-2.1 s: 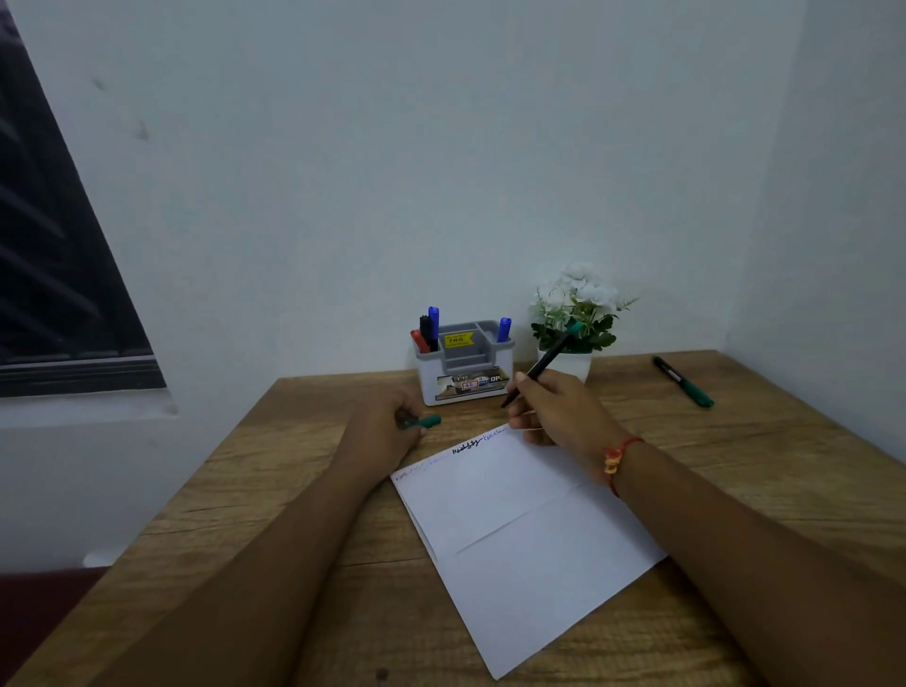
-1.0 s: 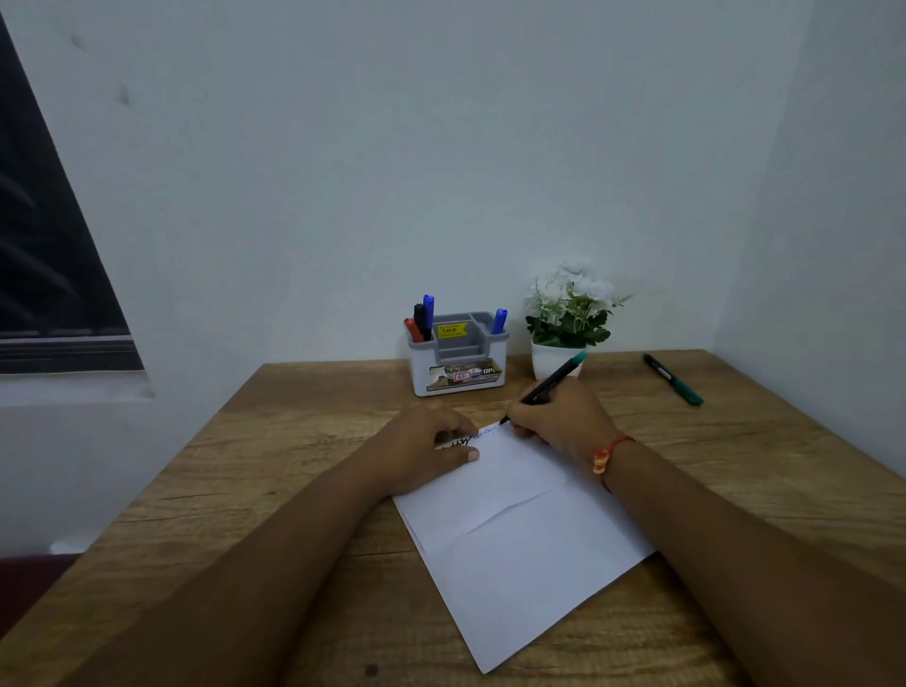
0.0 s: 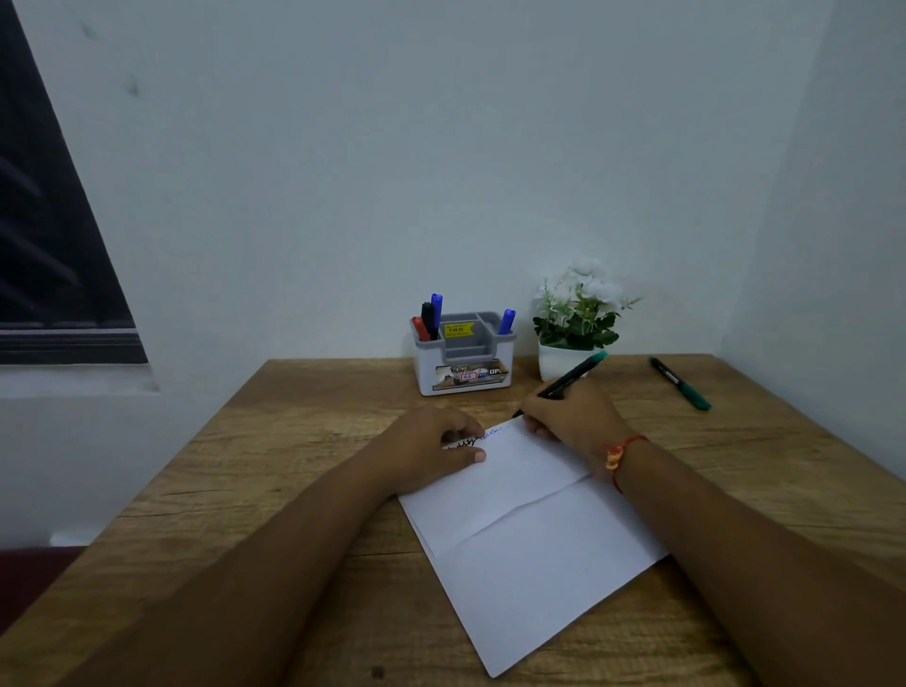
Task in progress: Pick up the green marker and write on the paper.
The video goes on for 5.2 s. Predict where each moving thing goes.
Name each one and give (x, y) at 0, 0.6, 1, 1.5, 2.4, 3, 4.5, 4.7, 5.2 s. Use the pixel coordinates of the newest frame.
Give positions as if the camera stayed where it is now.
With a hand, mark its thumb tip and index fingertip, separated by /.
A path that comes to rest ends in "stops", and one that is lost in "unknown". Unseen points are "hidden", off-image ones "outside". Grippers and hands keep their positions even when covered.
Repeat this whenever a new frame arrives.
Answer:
green marker with black barrel: (562, 382) (558, 381) (554, 380) (556, 380) (560, 387) (562, 384) (559, 375) (544, 380) (504, 377)
green marker cap: hidden hidden hidden hidden hidden hidden (420, 413) (421, 415) (441, 387)
left hand: (484, 449)/(486, 429) (485, 449)/(487, 427) (484, 446)/(489, 425) (484, 448)/(489, 427) (484, 447)/(488, 426) (484, 448)/(489, 427) (431, 413)/(425, 388) (424, 418)/(423, 403) (434, 390)/(442, 374)
right hand: (526, 405)/(529, 424) (524, 409)/(525, 419) (522, 414)/(529, 425) (524, 410)/(530, 418) (527, 408)/(533, 421) (531, 408)/(534, 422) (516, 382)/(519, 384) (514, 375)/(505, 382) (523, 359)/(499, 370)

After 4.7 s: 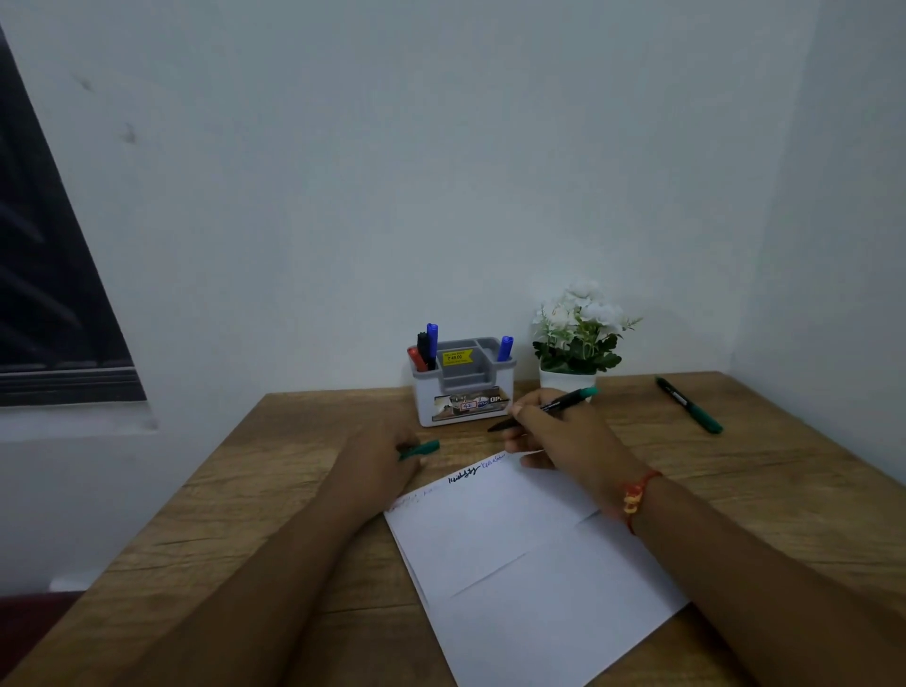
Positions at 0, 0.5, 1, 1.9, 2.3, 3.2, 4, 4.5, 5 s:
green marker with black barrel: (545, 409) (503, 408) (504, 410) (496, 412) (450, 367) (455, 355) (444, 370) stops
green marker with black barrel: (689, 405) (689, 405) (689, 405) (689, 405) (689, 405) (689, 405) (689, 405) (689, 405) (663, 391)
green marker cap: (420, 449) (439, 421) (447, 422) (461, 425) hidden hidden hidden hidden hidden
left hand: (424, 452)/(423, 436) (431, 424)/(439, 406) (441, 426)/(448, 407) (450, 431)/(460, 414) (416, 389)/(414, 370) (454, 343)/(459, 342) (441, 376)/(437, 355) (437, 432)/(436, 433) (445, 434)/(444, 432)
right hand: (514, 405)/(505, 413) (522, 389)/(498, 402) (515, 388)/(499, 401) (496, 395)/(492, 409) (546, 381)/(536, 403) (508, 414)/(518, 429) (510, 414)/(520, 425) (627, 401)/(641, 398) (675, 411)/(667, 408)

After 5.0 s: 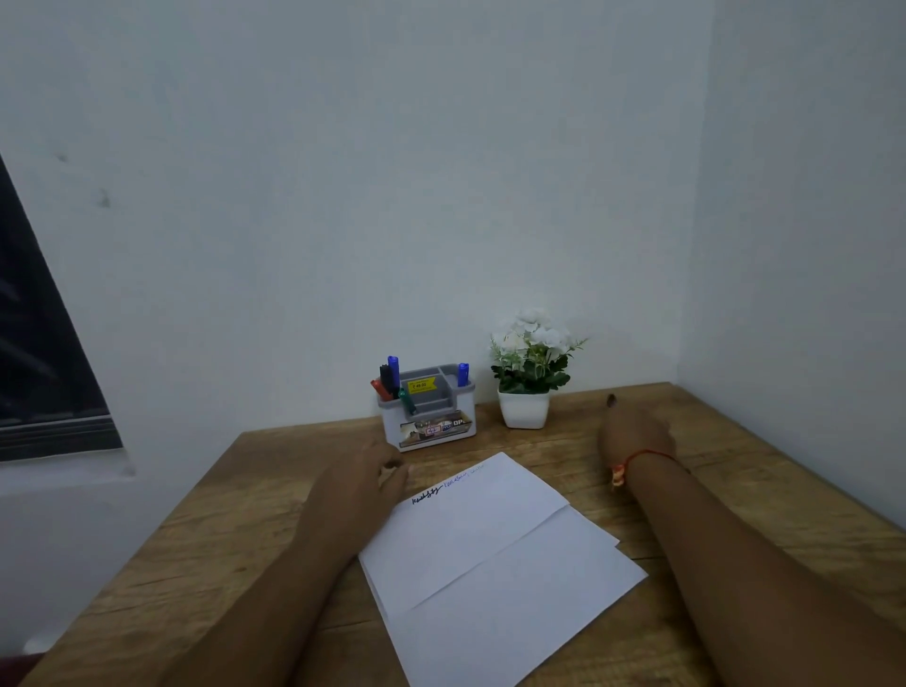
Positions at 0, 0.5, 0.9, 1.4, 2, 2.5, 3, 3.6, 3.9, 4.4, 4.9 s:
green marker with black barrel: (613, 404) (576, 439) (514, 400) (435, 436) (496, 418) (492, 445) (514, 416) (491, 417) (490, 424) (428, 481) (424, 487)
green marker cap: hidden hidden hidden hidden (386, 449) (388, 475) hidden hidden hidden (387, 476) (386, 476)
left hand: (406, 458)/(407, 457) (412, 460)/(409, 460) (417, 450)/(417, 450) (427, 437)/(437, 437) (386, 453)/(380, 447) (385, 475)/(384, 469) (444, 495)/(443, 473) (440, 502)/(442, 484) (427, 492)/(433, 487) (381, 528)/(404, 503) (372, 529)/(401, 502)
right hand: (620, 422)/(616, 420) (579, 444)/(570, 437) (511, 403)/(504, 397) (433, 442)/(429, 443) (499, 424)/(478, 428) (494, 432)/(470, 433) (491, 436)/(490, 445) (467, 438)/(465, 445) (465, 449)/(462, 464) (398, 522)/(388, 520) (394, 532)/(404, 537)

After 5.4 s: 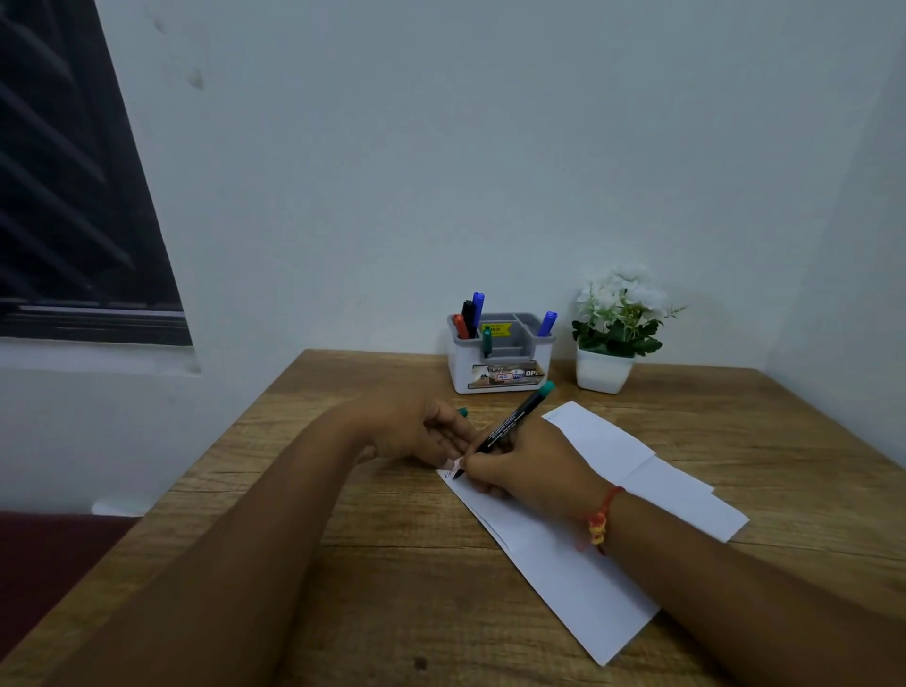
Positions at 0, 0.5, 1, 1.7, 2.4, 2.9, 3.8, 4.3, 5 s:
green marker with black barrel: (505, 429) (504, 424) (505, 422) (510, 424) (513, 417) (528, 423) (524, 425) (526, 422) (559, 396)
left hand: (443, 466)/(476, 443) (443, 466)/(479, 443) (444, 465)/(479, 443) (442, 466)/(478, 444) (445, 466)/(478, 443) (444, 467)/(475, 446) (444, 466)/(476, 444) (444, 465)/(477, 444) (452, 417)/(461, 404)
right hand: (466, 464)/(473, 475) (467, 460)/(479, 476) (467, 460)/(477, 475) (471, 461)/(477, 471) (476, 457)/(480, 466) (485, 442)/(486, 458) (487, 457)/(494, 466) (487, 455)/(490, 461) (514, 419)/(506, 417)

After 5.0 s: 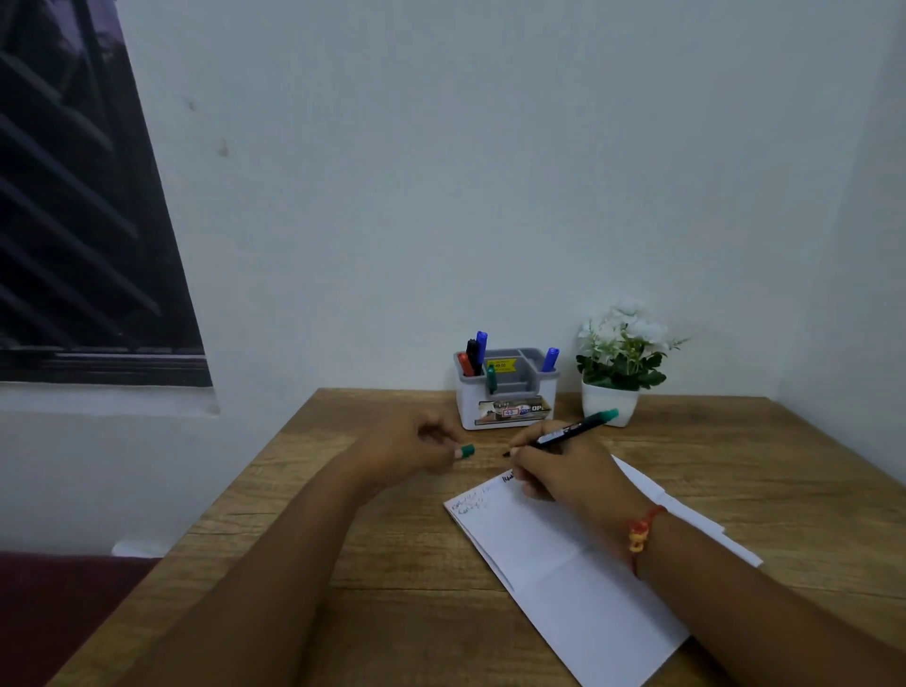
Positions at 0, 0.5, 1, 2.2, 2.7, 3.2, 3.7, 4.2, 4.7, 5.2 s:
green marker with black barrel: (562, 432) (557, 428) (537, 417) (541, 418) (504, 369) (524, 319) (536, 352) (543, 365) stops
green marker cap: (464, 452) (462, 453) (479, 425) (504, 424) hidden hidden hidden hidden hidden hidden
white paper sheets: (587, 567) (587, 567) (587, 567) (587, 567) (587, 567) (587, 567) (587, 567) (585, 562) (567, 562) (564, 553)
left hand: (458, 454)/(466, 441) (461, 455)/(461, 444) (470, 429)/(481, 415) (486, 424)/(500, 427) (465, 370)/(462, 350) (509, 306)/(507, 293) (525, 334)/(534, 321) (530, 409)/(529, 386) (489, 486)/(482, 459) (485, 459)/(445, 426)
right hand: (519, 456)/(510, 454) (531, 429)/(525, 431) (551, 405)/(533, 414) (540, 411)/(530, 422) (572, 402)/(561, 410) (548, 419)/(553, 426) (544, 421)/(551, 421) (563, 431)/(571, 429) (570, 480)/(587, 444) (587, 439)/(629, 421)

